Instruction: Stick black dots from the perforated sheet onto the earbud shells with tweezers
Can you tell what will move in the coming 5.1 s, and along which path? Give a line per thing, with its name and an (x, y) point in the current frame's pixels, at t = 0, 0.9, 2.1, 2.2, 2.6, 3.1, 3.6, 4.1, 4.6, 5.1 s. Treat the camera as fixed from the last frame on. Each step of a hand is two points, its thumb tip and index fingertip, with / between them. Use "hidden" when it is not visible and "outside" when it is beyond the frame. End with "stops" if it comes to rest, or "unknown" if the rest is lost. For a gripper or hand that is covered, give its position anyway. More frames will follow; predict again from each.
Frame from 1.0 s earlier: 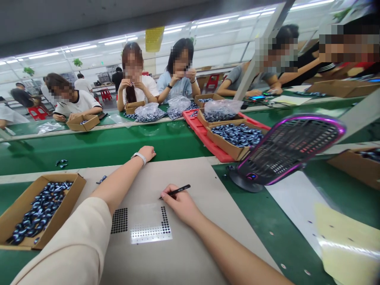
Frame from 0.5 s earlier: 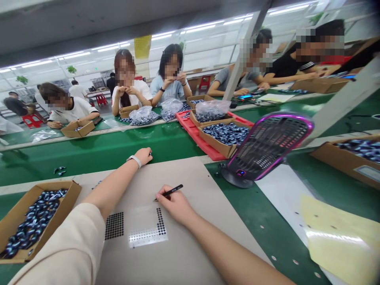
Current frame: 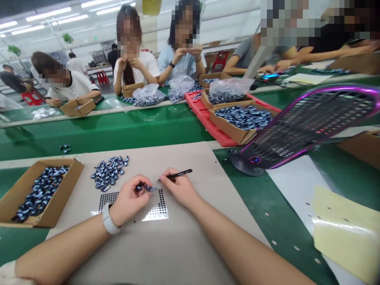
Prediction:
black tweezers: (176, 175) (177, 180) (179, 187) (178, 187) (178, 188) (177, 187) (175, 187) (177, 197) stops
metallic blue earbud shell: (151, 189) (140, 213) (149, 209) (151, 213) (149, 206) stops
metallic blue earbud shell: (140, 188) (129, 214) (123, 186) stops
left hand: (151, 191)/(151, 186) (148, 217)/(146, 211) (153, 212)/(158, 211) (155, 212)/(159, 216) (156, 209)/(156, 208) (153, 212)/(158, 207) (153, 212)/(158, 207) (155, 210)/(159, 204) stops
right hand: (161, 176)/(164, 182) (155, 183)/(160, 183) (160, 198)/(166, 198) (161, 198)/(166, 197) (160, 198)/(167, 200) (158, 197)/(166, 198) (157, 197)/(165, 198) (161, 196)/(168, 200) (158, 200)/(163, 201) (158, 198)/(164, 202)

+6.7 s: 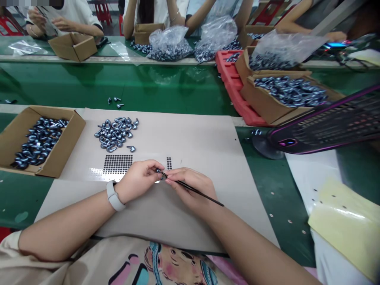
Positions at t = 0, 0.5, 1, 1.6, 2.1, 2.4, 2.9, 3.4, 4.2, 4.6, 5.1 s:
black tweezers: (192, 189) (193, 190) (193, 191) (194, 189) (192, 187) (205, 174) (187, 175) (186, 175) (191, 170) (199, 163) (197, 169)
metallic blue earbud shell: (159, 171) (159, 172) (159, 172) (158, 172) (157, 172) (156, 166) (134, 121) hidden hidden hidden hidden
metallic blue earbud shell: hidden hidden hidden hidden hidden hidden hidden hidden (143, 139) (151, 165) (157, 170)
left hand: (162, 175)/(165, 171) (162, 175)/(165, 172) (162, 176)/(165, 173) (160, 176)/(165, 173) (161, 176)/(164, 172) (163, 171)/(162, 166) (131, 122)/(135, 117) (152, 106)/(149, 101) (150, 131)/(148, 136) (159, 171)/(160, 162) (161, 174)/(160, 169)
right hand: (167, 180)/(165, 184) (169, 180)/(167, 184) (169, 180)/(168, 186) (169, 179)/(169, 185) (169, 179)/(167, 184) (177, 168)/(179, 168) (165, 175)/(167, 179) (166, 177)/(168, 181) (169, 168)/(172, 174) (177, 158)/(177, 157) (173, 168)/(175, 168)

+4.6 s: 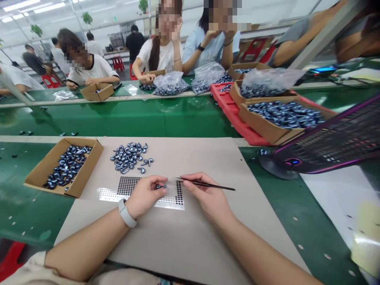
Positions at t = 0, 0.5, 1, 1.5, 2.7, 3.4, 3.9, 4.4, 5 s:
black tweezers: (205, 184) (203, 191) (207, 198) (188, 211) (198, 227) (202, 224) (200, 225) (192, 214) (194, 217)
metallic blue earbud shell: (160, 187) (166, 191) (167, 188) (174, 197) (179, 209) (177, 207) (177, 204) (83, 148) hidden
left hand: (168, 192)/(169, 183) (170, 196)/(169, 191) (167, 191)/(170, 183) (171, 197)/(178, 189) (182, 214)/(188, 204) (175, 206)/(190, 202) (173, 205)/(178, 195) (88, 146)/(88, 145) (141, 170)/(142, 158)
right hand: (183, 179)/(184, 179) (179, 189)/(183, 190) (191, 182)/(183, 181) (173, 198)/(173, 201) (179, 213)/(178, 214) (179, 203)/(181, 216) (178, 203)/(183, 215) (172, 197)/(172, 202) (174, 198)/(174, 206)

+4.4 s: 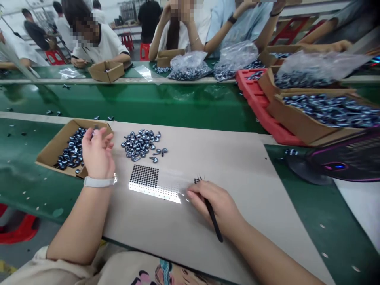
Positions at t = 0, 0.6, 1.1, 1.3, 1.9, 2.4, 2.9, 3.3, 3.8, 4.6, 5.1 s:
black tweezers: (210, 210) (212, 213) (212, 207) (215, 204) (253, 221) (230, 227) (234, 229) (229, 229) (230, 230) (233, 233) (230, 235)
metallic blue earbud shell: (154, 159) (154, 160) (151, 160) (153, 161) (170, 172) (182, 190) (183, 192) (181, 192) stops
left hand: (101, 129)/(100, 128) (153, 160)/(154, 146) (154, 162)/(159, 156) (155, 163)/(160, 159) (174, 175)/(169, 172) (189, 197)/(187, 189) (191, 199)/(188, 192) (189, 200)/(188, 195) stops
right hand: (188, 190)/(187, 195) (190, 192)/(189, 199) (190, 189)/(189, 196) (194, 186)/(193, 193) (264, 211)/(211, 194) (208, 212)/(209, 217) (210, 212)/(209, 218) (207, 214)/(207, 220) (206, 215)/(208, 221) (208, 210)/(215, 226) (204, 210)/(214, 228)

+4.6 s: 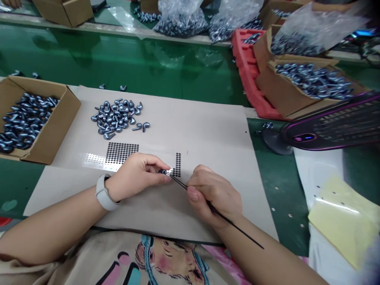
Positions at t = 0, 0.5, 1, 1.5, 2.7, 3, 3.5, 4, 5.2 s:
black tweezers: (214, 210) (211, 210) (206, 220) (207, 217) (209, 218) (216, 220) (217, 217) (218, 197) (212, 174)
metallic blue earbud shell: (164, 172) (163, 172) (164, 172) (165, 173) (164, 174) (164, 174) (164, 175) (163, 178) (165, 184)
left hand: (172, 180)/(171, 172) (171, 179)/(171, 173) (171, 180)/(171, 173) (171, 180)/(172, 174) (171, 182)/(171, 175) (172, 182)/(171, 176) (171, 184)/(171, 177) (170, 187)/(171, 180) (173, 195)/(173, 187)
right hand: (190, 188)/(195, 203) (185, 187)/(194, 205) (180, 190)/(192, 213) (182, 192)/(190, 210) (183, 190)/(195, 212) (186, 192)/(198, 214) (184, 191)/(200, 212) (187, 177)/(204, 197) (185, 158)/(198, 178)

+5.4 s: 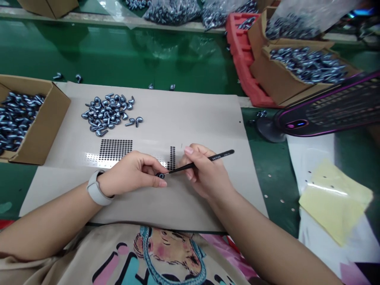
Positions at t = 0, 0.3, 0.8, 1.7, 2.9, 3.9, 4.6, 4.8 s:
black tweezers: (202, 162) (214, 176) (217, 192) (212, 169) (205, 186) (207, 190) (250, 164) (267, 193)
metallic blue earbud shell: (161, 176) (160, 174) (161, 174) (158, 160) (156, 159) (156, 162) (154, 167) (158, 167)
left hand: (168, 185)/(168, 176) (168, 184)/(168, 175) (167, 183)/(167, 176) (164, 168)/(164, 156) (164, 165)/(160, 155) (165, 171)/(160, 159) (165, 174)/(159, 164) (168, 178)/(162, 167)
right hand: (183, 145)/(192, 166) (192, 159)/(203, 177) (188, 173)/(201, 191) (188, 159)/(192, 152) (177, 172)/(174, 177) (181, 181)/(175, 179) (250, 148)/(224, 154) (240, 180)/(226, 177)

